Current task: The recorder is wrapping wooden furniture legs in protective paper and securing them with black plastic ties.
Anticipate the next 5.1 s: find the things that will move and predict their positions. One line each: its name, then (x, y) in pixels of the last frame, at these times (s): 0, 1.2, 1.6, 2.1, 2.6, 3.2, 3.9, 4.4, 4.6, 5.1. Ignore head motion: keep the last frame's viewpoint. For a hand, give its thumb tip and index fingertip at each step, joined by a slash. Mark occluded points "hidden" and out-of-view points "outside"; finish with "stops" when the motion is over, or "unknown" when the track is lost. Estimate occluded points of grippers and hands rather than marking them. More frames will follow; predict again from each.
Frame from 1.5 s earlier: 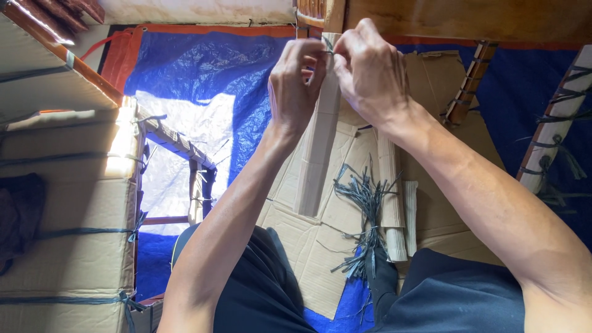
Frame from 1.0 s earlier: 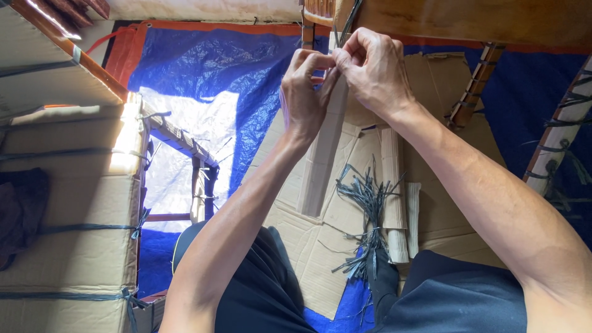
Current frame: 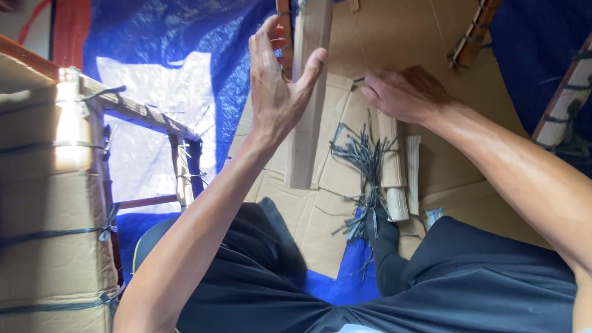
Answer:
black plastic tie: hidden (375, 58) (343, 95) (279, 36) (280, 35) (277, 37) (275, 41) (312, 17) (303, 44) (303, 52)
left hand: (319, 53)/(277, 17) (315, 68)/(277, 23) (274, 44)/(277, 43) (239, 27)/(250, 26) (264, 41)/(251, 24) (236, 22)/(233, 43) (258, 51)/(249, 54) (315, 16)/(305, 13) (283, 7)/(288, 10) (295, 19)/(304, 41)
right hand: (372, 91)/(387, 96) (361, 79)/(355, 84) (309, 51)/(310, 56) (341, 37)/(341, 33) (359, 42)/(344, 28) (351, 32)/(342, 30) (338, 35)/(328, 32) (303, 39)/(308, 44) (308, 34)/(304, 35) (306, 41)/(302, 30)

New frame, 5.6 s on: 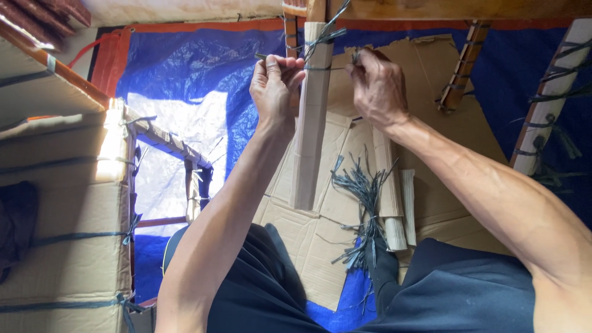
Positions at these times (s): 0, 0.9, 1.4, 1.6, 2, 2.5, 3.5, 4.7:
black plastic tie: (318, 68) (310, 55) (305, 64) (310, 72) (309, 76) (313, 79) (315, 73) (307, 71)
left hand: (271, 55)/(285, 59) (317, 60)/(317, 54) (306, 55)/(315, 36) (315, 69)/(323, 43) (321, 69)/(321, 37) (313, 72)/(309, 46) (303, 66)/(301, 61) (293, 73)/(283, 61)
right hand: (351, 63)/(354, 72) (316, 69)/(318, 66) (318, 72)/(314, 73) (322, 71)/(322, 68) (327, 68)/(323, 64) (329, 68)/(330, 58) (336, 75)/(339, 74) (350, 187)/(353, 185)

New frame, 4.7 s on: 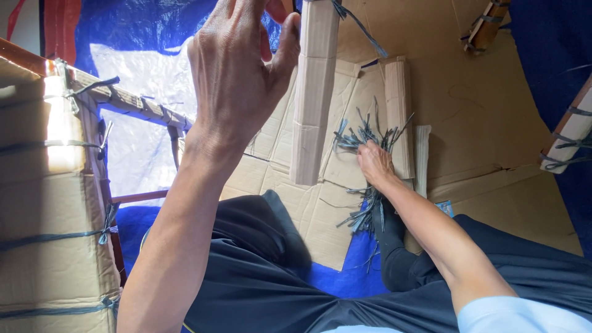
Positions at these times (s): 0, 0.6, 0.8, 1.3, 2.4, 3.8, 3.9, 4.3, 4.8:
black plastic tie: hidden hidden hidden (349, 87) (299, 81) (316, 61) (316, 61) (317, 58) (336, 66)
left hand: (294, 26)/(278, 6) (267, 52)/(277, 26) (284, 60)/(289, 37) (274, 49)/(258, 50) (316, 67)/(314, 51) (289, 38)/(302, 42) (275, 37)/(290, 38) (258, 23)/(270, 32) (318, 85)/(320, 78)
right hand: (357, 155)/(360, 153) (326, 55)/(324, 62) (318, 66)/(320, 73) (380, 84)/(383, 97) (328, 64)/(321, 59) (346, 63)/(348, 56) (354, 62)/(359, 57) (360, 50)/(366, 57) (323, 38)/(322, 46)

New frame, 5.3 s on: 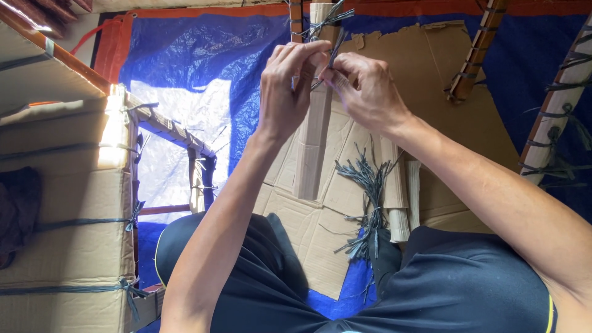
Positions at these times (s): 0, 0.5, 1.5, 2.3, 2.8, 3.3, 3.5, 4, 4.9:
black plastic tie: (328, 67) (328, 86) (324, 77) (335, 73) stops
black plastic tie: hidden hidden hidden hidden hidden (395, 160) (394, 160) (364, 108) (307, 94)
left hand: (317, 64)/(324, 49) (320, 77)/(323, 59) (306, 71)/(307, 67) (306, 69)/(302, 54) (312, 67)/(307, 54) (301, 67)/(295, 55) (299, 70)/(293, 57) (295, 81)/(294, 73) (284, 72)/(289, 80)
right hand: (324, 77)/(326, 79) (327, 78)/(334, 69) (346, 82)/(349, 81) (398, 154)/(403, 159) (368, 175)/(373, 174) (379, 164)/(382, 166) (382, 165)/(384, 167) (367, 116)/(361, 113) (339, 120)/(341, 118)

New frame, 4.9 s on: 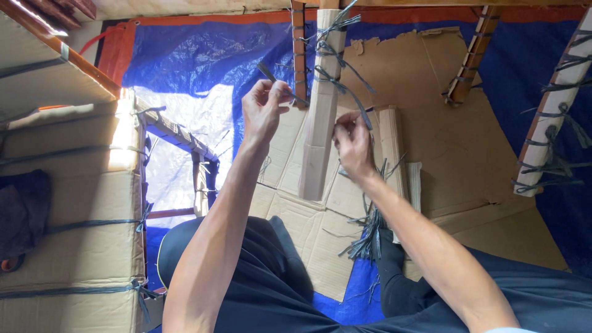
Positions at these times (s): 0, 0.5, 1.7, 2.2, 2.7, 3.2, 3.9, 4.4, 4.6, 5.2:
black plastic tie: (303, 103) (331, 108) (323, 114) (324, 118) (329, 109) (321, 106) (326, 117) (331, 120) (333, 121) (325, 115)
left hand: (280, 82)/(285, 89) (295, 102)/(300, 105) (320, 108)/(310, 115) (318, 110)/(315, 123) (320, 103)/(324, 112) (288, 87)/(299, 94) (317, 120)/(323, 109) (326, 125)/(329, 114) (331, 120)/(334, 108) (321, 114)/(325, 96)
right hand: (335, 126)/(337, 125) (341, 114)/(338, 104) (330, 115)/(323, 121) (329, 122)/(329, 116) (339, 117)/(342, 112) (351, 111)/(358, 114) (320, 117)/(320, 108) (325, 110)/(325, 102) (320, 117)/(318, 112) (323, 117)/(323, 112)

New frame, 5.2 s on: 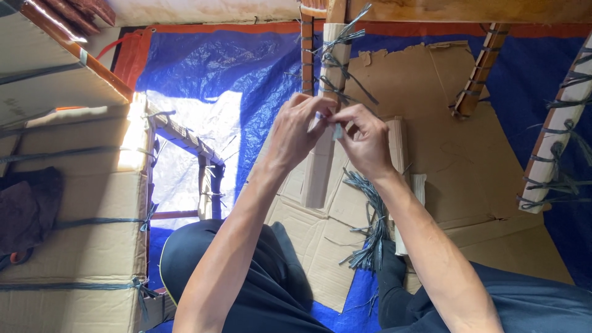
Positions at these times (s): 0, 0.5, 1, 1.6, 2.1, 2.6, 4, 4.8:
black plastic tie: (332, 123) (338, 122) (339, 117) (336, 123) (328, 110) stops
black plastic tie: hidden hidden hidden hidden (388, 182) (385, 181) (304, 118) (306, 125)
left hand: (328, 121)/(333, 104) (328, 117)/(336, 105) (331, 114)/(336, 107) (322, 105)/(317, 105) (308, 102)/(308, 85) (310, 100)/(310, 81) (313, 129)/(316, 124) (313, 163)/(312, 131)
right hand: (331, 125)/(331, 120) (335, 115)/(342, 112) (337, 114)/(345, 112) (339, 128)/(347, 128) (385, 184)/(387, 186) (380, 187)/(381, 186) (328, 136)/(323, 131) (334, 141)/(326, 139)

